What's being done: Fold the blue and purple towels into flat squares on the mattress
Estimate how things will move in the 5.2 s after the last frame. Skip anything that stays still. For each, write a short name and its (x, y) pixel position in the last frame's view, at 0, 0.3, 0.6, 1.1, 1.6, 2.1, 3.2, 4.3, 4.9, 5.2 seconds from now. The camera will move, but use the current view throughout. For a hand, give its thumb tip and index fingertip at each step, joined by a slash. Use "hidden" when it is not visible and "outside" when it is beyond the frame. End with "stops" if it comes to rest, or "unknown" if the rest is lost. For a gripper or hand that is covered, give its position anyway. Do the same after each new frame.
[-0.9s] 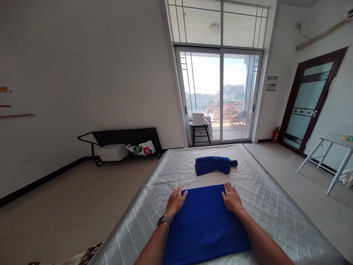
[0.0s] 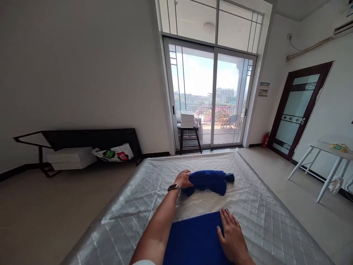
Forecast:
blue towel: (197, 241) (197, 241) (197, 241) (197, 241) (197, 241) (195, 255) outside stops
bunch of blue towels: (207, 181) (198, 180) (151, 184) (136, 195) stops
left hand: (192, 185)/(192, 176) (181, 184)/(179, 177) (141, 196)/(134, 189) (152, 212)/(151, 199) (169, 232)/(168, 219) (159, 223)/(160, 224) (189, 217)/(186, 206) (193, 226)/(187, 212) (168, 242)/(163, 226) (199, 244)/(194, 224)
right hand: (218, 226)/(219, 209) (218, 226)/(219, 208) (218, 224)/(220, 208) (218, 222)/(220, 206) (227, 213)/(226, 203) (227, 204)/(227, 203) (213, 212)/(216, 200) (215, 210)/(218, 197) (220, 233)/(221, 215) (222, 244)/(224, 223)

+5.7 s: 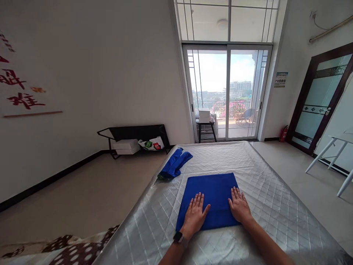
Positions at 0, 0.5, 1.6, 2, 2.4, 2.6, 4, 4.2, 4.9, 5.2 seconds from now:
left hand: (207, 206)/(203, 194) (190, 217)/(185, 205) (189, 227)/(183, 213) (187, 227)/(184, 212) (229, 199)/(229, 189) (220, 197)/(217, 186) (207, 191)/(205, 183) (225, 191)/(225, 183) (197, 182)/(191, 177) (216, 179)/(214, 174)
right hand: (229, 198)/(231, 188) (230, 205)/(233, 194) (230, 209)/(233, 196) (229, 198)/(232, 188) (228, 194)/(231, 184) (227, 193)/(231, 184) (225, 180)/(229, 173) stops

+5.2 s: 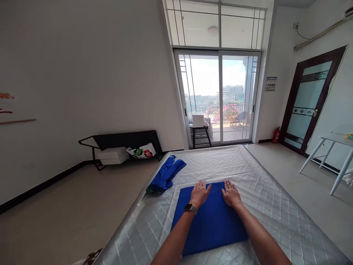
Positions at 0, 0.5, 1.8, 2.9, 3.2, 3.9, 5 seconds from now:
left hand: (211, 187)/(209, 182) (194, 200)/(191, 193) (206, 195)/(204, 186) (187, 197)/(182, 190) (187, 198)/(182, 190) (187, 198)/(182, 191) (212, 196)/(211, 188)
right hand: (222, 188)/(225, 180) (222, 188)/(225, 180) (224, 201)/(227, 191) (225, 201)/(228, 191) (225, 202)/(227, 191) (224, 199)/(226, 190) (222, 187)/(224, 179)

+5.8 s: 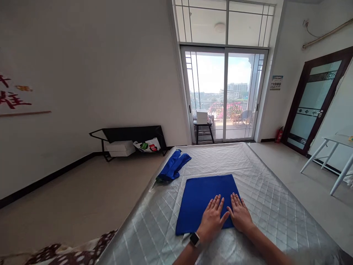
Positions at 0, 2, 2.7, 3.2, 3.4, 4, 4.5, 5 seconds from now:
blue towel: (210, 201) (210, 199) (217, 204) (232, 201) (229, 168) (227, 158) stops
left hand: (224, 214)/(223, 198) (177, 226)/(185, 222) (169, 212)/(180, 201) (198, 169)/(200, 170) (206, 145)/(206, 150) (216, 167)/(216, 168) (206, 181)/(208, 180) (174, 197)/(179, 197)
right hand: (227, 208)/(229, 196) (245, 211)/(241, 215) (262, 198)/(253, 192) (261, 167)/(256, 167) (251, 144)/(248, 146) (247, 163)/(244, 163) (245, 167)/(242, 165) (185, 182)/(183, 178)

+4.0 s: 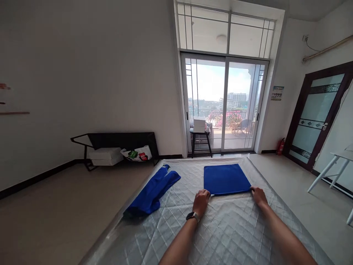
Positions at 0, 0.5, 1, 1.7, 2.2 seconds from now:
blue towel: hidden hidden (164, 184) (171, 201) (195, 261)
left hand: (213, 191)/(212, 192) (197, 214)/(201, 211) (147, 246)/(155, 244) (145, 239)/(152, 239) outside
right hand: (252, 186)/(247, 185) (250, 193)/(245, 189) (168, 215)/(166, 208) (176, 204)/(179, 203) outside/(220, 264)

